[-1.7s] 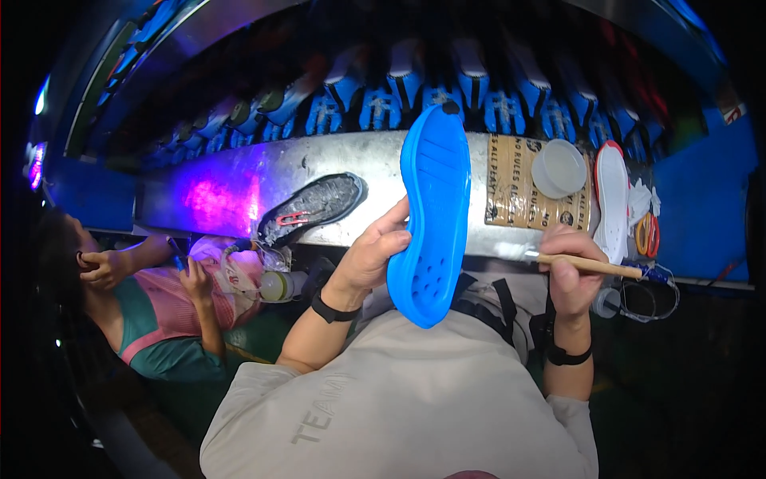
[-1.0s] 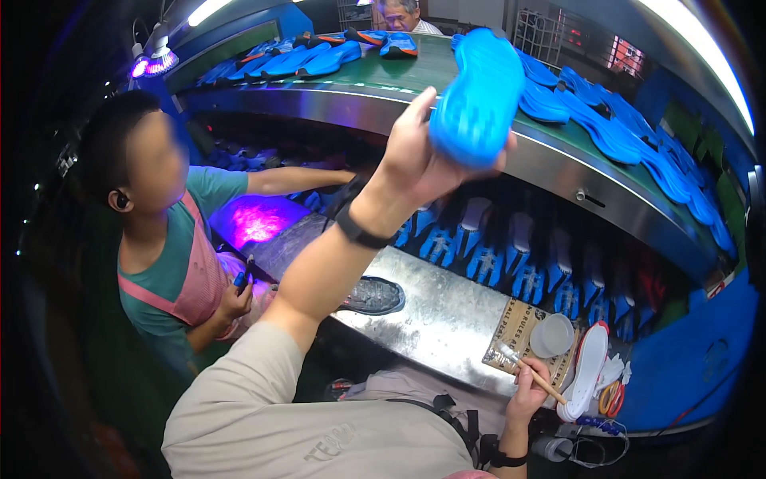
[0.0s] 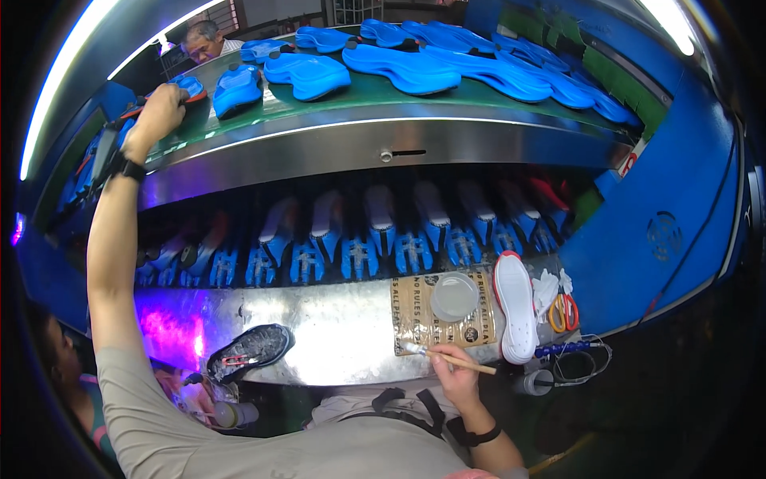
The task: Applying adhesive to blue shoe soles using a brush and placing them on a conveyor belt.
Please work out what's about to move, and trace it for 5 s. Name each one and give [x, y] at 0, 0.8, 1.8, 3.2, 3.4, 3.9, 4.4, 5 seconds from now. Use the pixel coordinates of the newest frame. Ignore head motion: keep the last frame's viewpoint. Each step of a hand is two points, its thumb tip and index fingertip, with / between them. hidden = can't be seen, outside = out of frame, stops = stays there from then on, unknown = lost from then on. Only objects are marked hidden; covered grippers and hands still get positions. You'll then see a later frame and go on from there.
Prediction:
wooden-handled glue brush: [452, 359] [490, 295] [412, 341] [404, 378] [406, 394] stops
blue shoe sole: [177, 92] [214, 250] [324, 355] [306, 341] [300, 343] [299, 343] [318, 348] [310, 342]
left hand: [178, 108]/[184, 99] [231, 276]/[234, 260] [325, 392]/[342, 346] [311, 395]/[326, 338] [307, 396]/[326, 337] [297, 394]/[326, 344] [309, 387]/[331, 339] [311, 387]/[324, 332]
right hand: [435, 357]/[433, 351] [474, 297]/[475, 296] [396, 341]/[390, 333] [385, 377]/[380, 371] [386, 392]/[379, 386] [387, 394]/[379, 388] [392, 389]/[384, 384] [389, 397]/[381, 390]

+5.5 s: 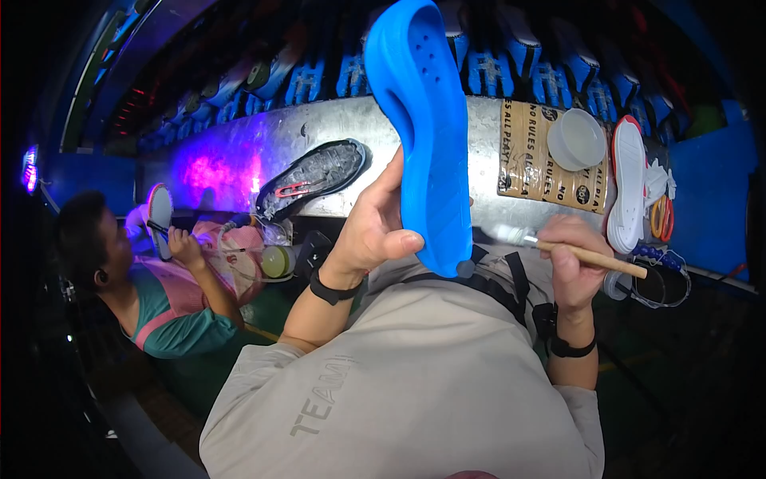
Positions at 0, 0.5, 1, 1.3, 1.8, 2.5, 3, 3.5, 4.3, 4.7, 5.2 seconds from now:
wooden-handled glue brush: [572, 251] [533, 191] [534, 197] [533, 196] [534, 197] [531, 198] [539, 187] [615, 152] [596, 187] [554, 197] [563, 177]
blue shoe sole: [429, 141] [359, 80] [309, 19] [327, 20] [376, 11] hidden hidden hidden hidden hidden hidden
blue shoe sole: hidden hidden hidden hidden hidden outside outside [366, 151] [442, 204] [443, 206] [442, 216]
left hand: [426, 243]/[433, 139] [379, 199]/[400, 79] [328, 119]/[326, 14] [334, 102]/[335, 20] [236, 45]/[425, 12] outside [141, 28]/[138, 37] [264, 86]/[267, 54] [423, 221]/[450, 181] [423, 226]/[455, 183] [419, 238]/[456, 197]
right hand: [553, 247]/[543, 234] [523, 187]/[521, 171] [519, 187]/[516, 172] [517, 187]/[516, 173] [515, 188]/[513, 176] [515, 188]/[512, 174] [527, 180]/[525, 167] [602, 145]/[601, 146] [576, 178]/[573, 167] [533, 192]/[530, 182] [544, 169]/[540, 158]

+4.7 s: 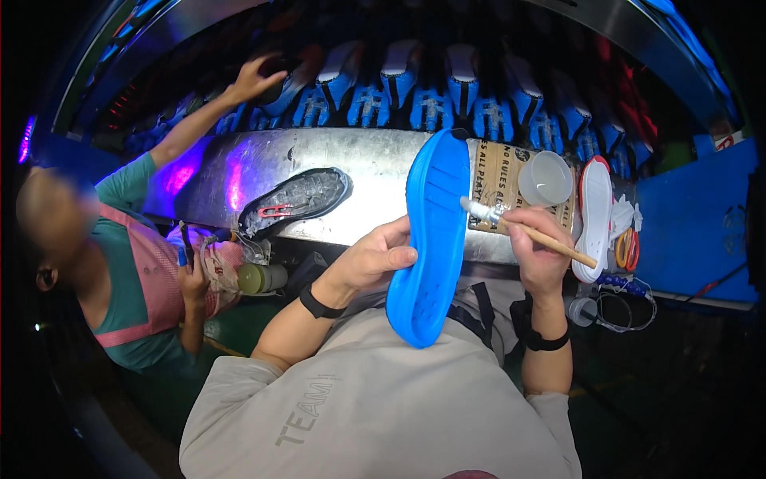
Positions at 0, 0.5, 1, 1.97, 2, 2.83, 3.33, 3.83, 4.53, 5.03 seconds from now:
wooden-handled glue brush: [530, 232] [539, 215] [526, 244] [546, 244] [545, 235] [504, 232] [499, 228] [497, 228] [545, 229] [598, 196]
blue shoe sole: [431, 237] [429, 246] [423, 233] [398, 204] [396, 199] outside stops
blue shoe sole: hidden hidden hidden hidden hidden outside outside outside [409, 195] [428, 191]
left hand: [415, 254]/[442, 217] [411, 264]/[441, 230] [408, 260]/[431, 214] [375, 209]/[406, 182] [372, 206]/[404, 176] outside outside unknown
right hand: [512, 228]/[509, 219] [522, 208]/[520, 198] [501, 243]/[496, 236] [534, 242]/[529, 231] [539, 234]/[533, 222] [492, 224]/[495, 218] [489, 224]/[492, 219] [487, 222]/[489, 217] [531, 222]/[531, 215] [582, 188]/[580, 188]

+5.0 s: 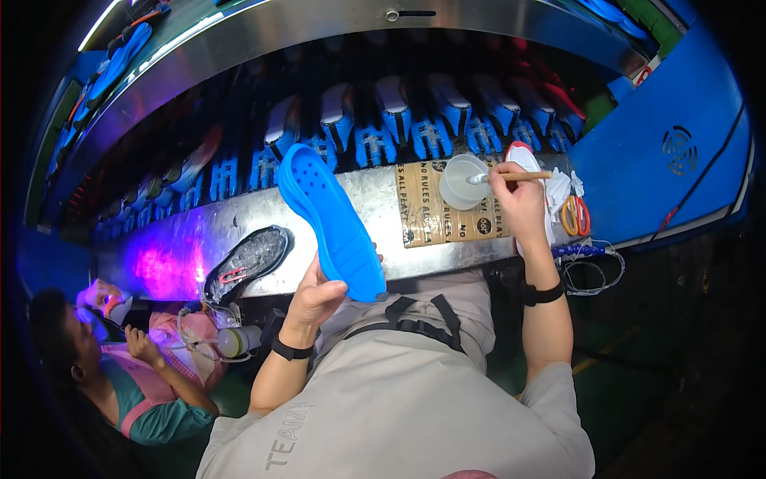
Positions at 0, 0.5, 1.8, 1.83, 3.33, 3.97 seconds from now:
wooden-handled glue brush: [512, 177] [497, 175] [458, 213] [458, 215] [471, 263] [486, 231]
blue shoe sole: [333, 224] [349, 219] [375, 229] [375, 229] [351, 203] [356, 218]
left hand: [345, 287]/[356, 235] [354, 286]/[364, 232] [379, 296]/[381, 237] [379, 296]/[382, 237] [365, 288]/[366, 213] [327, 267]/[374, 246]
right hand: [493, 176]/[493, 176] [488, 175]/[487, 179] [440, 213]/[436, 205] [440, 215]/[436, 207] [448, 263]/[442, 258] [471, 226]/[467, 214]

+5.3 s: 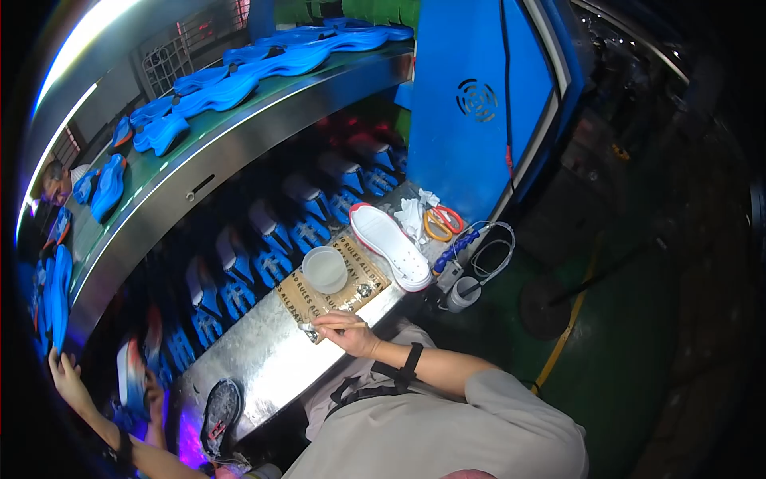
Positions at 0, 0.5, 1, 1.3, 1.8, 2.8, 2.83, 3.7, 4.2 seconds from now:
wooden-handled glue brush: [335, 326] [335, 315] [353, 246] [355, 245] [316, 310] [327, 339] [326, 337] [337, 347] [343, 319]
blue shoe sole: [59, 297] [185, 403] [297, 391] [289, 377] [305, 372] [296, 371] [297, 371] [279, 366] [89, 206]
left hand: [63, 351]/[60, 347] [114, 384]/[110, 364] [273, 408]/[293, 372] [272, 395]/[272, 361] [287, 392]/[284, 356] [283, 394]/[275, 355] [283, 394]/[275, 355] [264, 388]/[260, 354] [63, 236]/[72, 226]
right hand: [323, 331]/[318, 324] [320, 324]/[317, 321] [340, 256]/[342, 255] [342, 250]/[344, 250] [304, 320]/[299, 316] [315, 351]/[310, 351] [314, 349]/[308, 349] [325, 358]/[320, 359] [332, 326]/[327, 322]

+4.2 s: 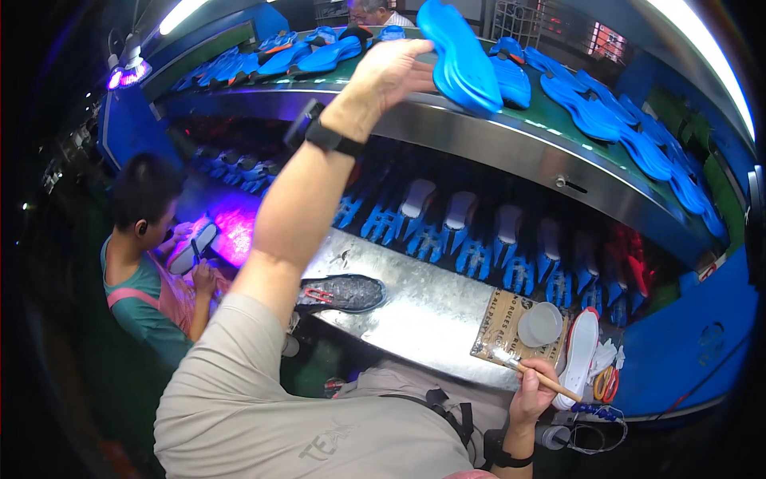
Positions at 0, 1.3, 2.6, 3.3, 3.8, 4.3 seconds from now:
wooden-handled glue brush: [539, 377] [556, 371] [581, 337] [580, 357] [569, 351] [527, 368]
blue shoe sole: [460, 57] [437, 64] hidden hidden hidden hidden
blue shoe sole: hidden [371, 56] [431, 299] [444, 337] [460, 321] [454, 358]
left hand: [430, 42]/[441, 48] [335, 67]/[337, 58] [419, 338]/[426, 309] [433, 388]/[442, 332] [451, 364]/[455, 312] [438, 405]/[452, 343]
right hand: [528, 372]/[526, 364] [543, 364]/[543, 357] [567, 331]/[566, 331] [572, 347]/[572, 340] [557, 342]/[556, 335] [512, 362]/[512, 354]

